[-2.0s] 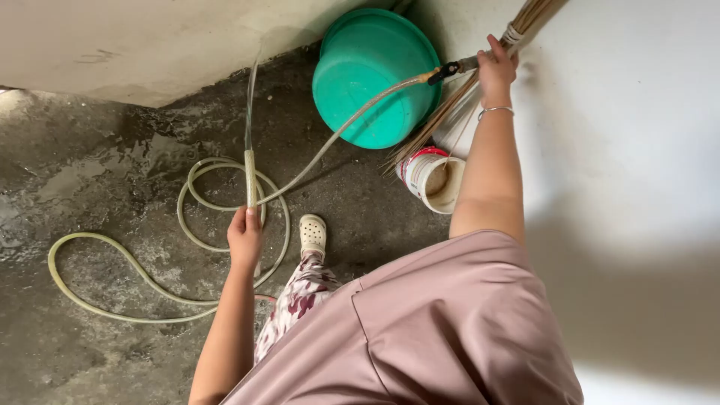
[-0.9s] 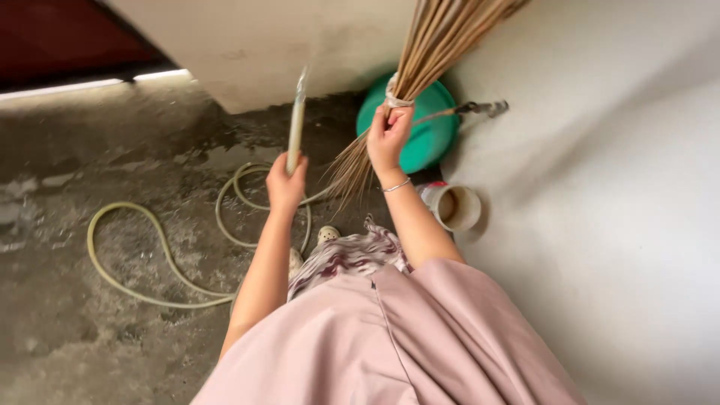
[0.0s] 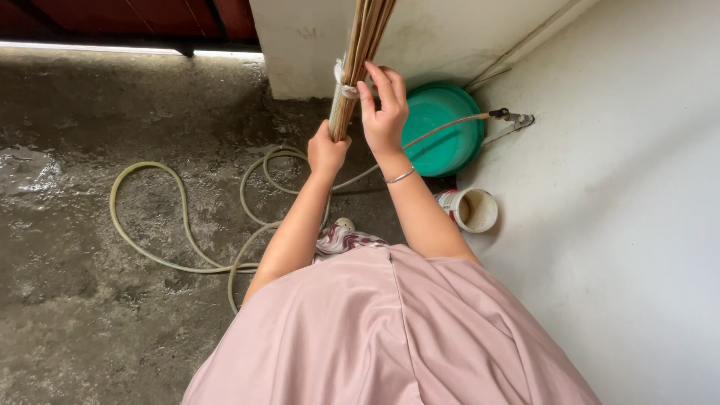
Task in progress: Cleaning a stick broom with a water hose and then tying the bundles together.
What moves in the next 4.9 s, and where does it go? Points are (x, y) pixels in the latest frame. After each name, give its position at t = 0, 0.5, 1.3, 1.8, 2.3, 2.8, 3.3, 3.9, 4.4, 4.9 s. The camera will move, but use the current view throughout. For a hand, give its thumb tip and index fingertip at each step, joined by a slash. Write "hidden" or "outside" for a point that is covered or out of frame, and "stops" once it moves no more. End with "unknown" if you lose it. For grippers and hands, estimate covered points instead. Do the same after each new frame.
stick broom: (353, 79) (366, 90) (370, 96) (377, 103) (370, 116) (365, 112) (370, 114) (383, 113) (382, 129) (375, 116)
left hand: (347, 137)/(337, 130) (351, 144)/(337, 137) (345, 151)/(333, 142) (349, 155)/(337, 148) (349, 161)/(338, 152) (351, 155)/(338, 148) (349, 164)/(340, 157) (354, 171)/(343, 164) (351, 179)/(341, 173) (350, 168)/(339, 159)
right hand: (359, 82)/(369, 60) (362, 99)/(382, 87) (417, 40)/(426, 37) unknown

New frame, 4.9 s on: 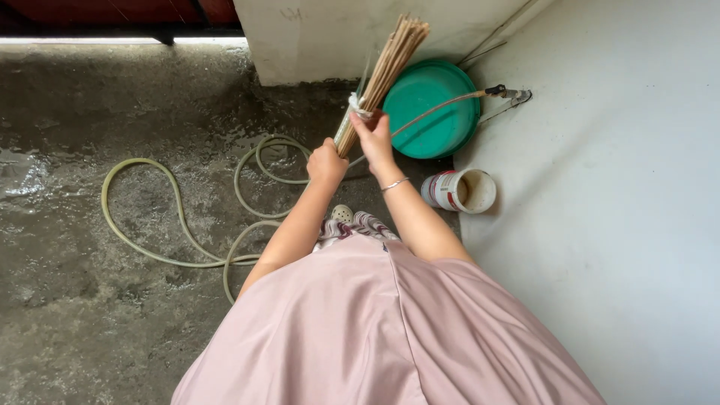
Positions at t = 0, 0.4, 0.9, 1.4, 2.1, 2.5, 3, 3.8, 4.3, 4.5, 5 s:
stick broom: (368, 104) (385, 112) (387, 88) (391, 90) (382, 92) (340, 93) (278, 134) (274, 249) (170, 331) (175, 340) (211, 344)
pale green water hose: (233, 245) (235, 244) (274, 163) (331, 120) (328, 117) (281, 178) (228, 317) (254, 371) (231, 400) outside (216, 402)
single thin broom stick: (483, 54) (483, 54) (483, 54) (475, 73) (519, 31) (556, 7) (311, 176) (363, 319) (256, 333) (245, 340) hidden
left hand: (344, 158)/(333, 150) (347, 164)/(338, 156) (360, 138)/(351, 131) (385, 123)/(375, 121) (379, 125)/(368, 123) (342, 145)/(332, 139) (302, 191)/(284, 194) (302, 301)/(288, 300) (230, 351)/(216, 354) (234, 351)/(218, 360) (234, 348)/(232, 343)
right hand: (352, 113)/(366, 107) (365, 111)/(366, 116) (462, 92)/(459, 87) (479, 77)/(480, 72) (539, 39)/(547, 35) outside (328, 187)/(323, 181) (294, 286)/(297, 283) (284, 354)/(277, 349) (255, 361)/(256, 358) (248, 381)/(251, 377)

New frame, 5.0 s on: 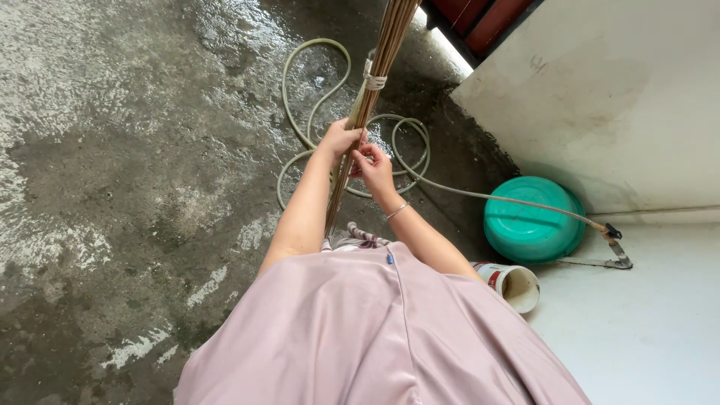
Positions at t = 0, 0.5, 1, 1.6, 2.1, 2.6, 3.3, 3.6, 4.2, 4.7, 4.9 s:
stick broom: (362, 110) (362, 112) (367, 112) (326, 171) (328, 159) (318, 157) (385, 92) outside outside outside outside
pale green water hose: (309, 146) (307, 145) (303, 141) (310, 130) (323, 120) (299, 113) (216, 42) (228, 35) outside outside outside
left hand: (364, 130)/(365, 128) (368, 143)/(363, 137) (352, 159)/(348, 156) (350, 162)/(348, 158) (362, 156)/(352, 146) (234, 59)/(230, 66) outside outside outside outside outside
right hand: (354, 150)/(355, 153) (354, 147)/(356, 152) (399, 14)/(393, 6) (367, 139)/(362, 129) (376, 133)/(377, 130) (386, 145)/(386, 144) (403, 143)/(410, 148) (285, 40)/(290, 39) outside outside outside

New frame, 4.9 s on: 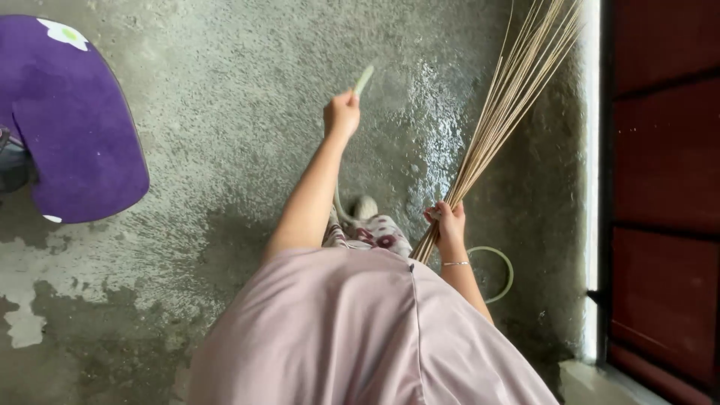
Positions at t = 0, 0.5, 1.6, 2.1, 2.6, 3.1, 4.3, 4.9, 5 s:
stick broom: (486, 141) (458, 0) outside outside outside outside outside outside outside
pale green water hose: (341, 211) (313, 99) outside outside outside outside outside outside outside
left hand: (357, 95)/(357, 94) outside outside outside outside outside outside outside outside
right hand: (439, 201)/(443, 199) (419, 76)/(424, 75) outside outside outside outside outside outside outside

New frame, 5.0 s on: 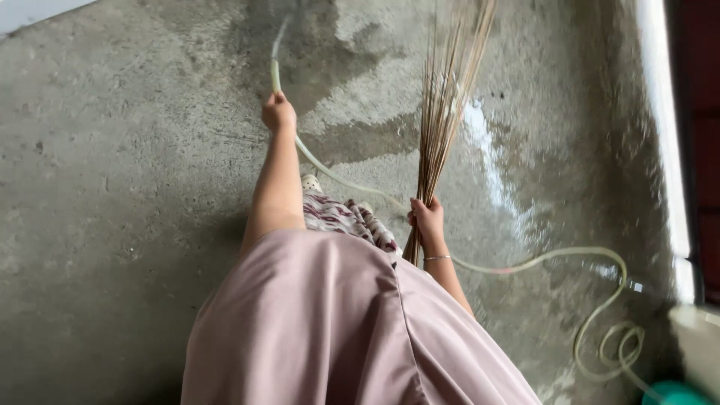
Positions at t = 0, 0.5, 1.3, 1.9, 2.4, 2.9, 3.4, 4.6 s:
stick broom: (438, 135) (388, 151) (442, 208) (517, 238) (510, 236) (481, 224) (495, 214) (526, 191)
pale green water hose: (503, 271) (314, 260) (495, 311) (542, 286) (548, 266) (544, 249) (549, 247) (554, 221)
left hand: (278, 87)/(280, 90) (230, 224)/(229, 220) (270, 193)/(272, 190) (390, 145)/(387, 141) (423, 116)/(420, 114) (393, 94)/(390, 97) (434, 55)/(434, 57) (441, 25)/(438, 27)
right hand: (412, 196)/(417, 199) (393, 218)/(397, 218) (407, 254)/(409, 257) (459, 260)/(461, 263) (452, 251)/(453, 254) (422, 226)/(423, 231) (433, 220)/(435, 226) (465, 201)/(465, 206)

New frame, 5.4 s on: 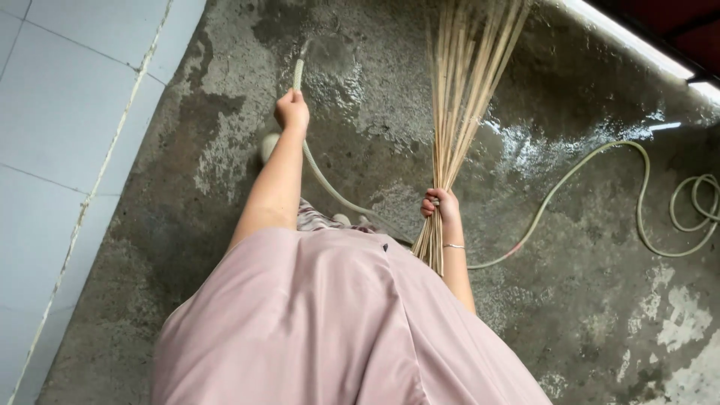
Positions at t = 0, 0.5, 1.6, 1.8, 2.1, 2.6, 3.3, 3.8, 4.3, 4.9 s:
stick broom: (456, 129) (417, 26) outside outside outside outside outside outside outside outside
pale green water hose: (516, 247) (472, 135) outside outside outside outside outside outside outside outside
left hand: (298, 88)/(300, 91) outside outside outside outside outside outside outside outside outside
right hand: (432, 187)/(436, 188) (394, 73)/(396, 77) outside outside outside outside outside outside outside outside

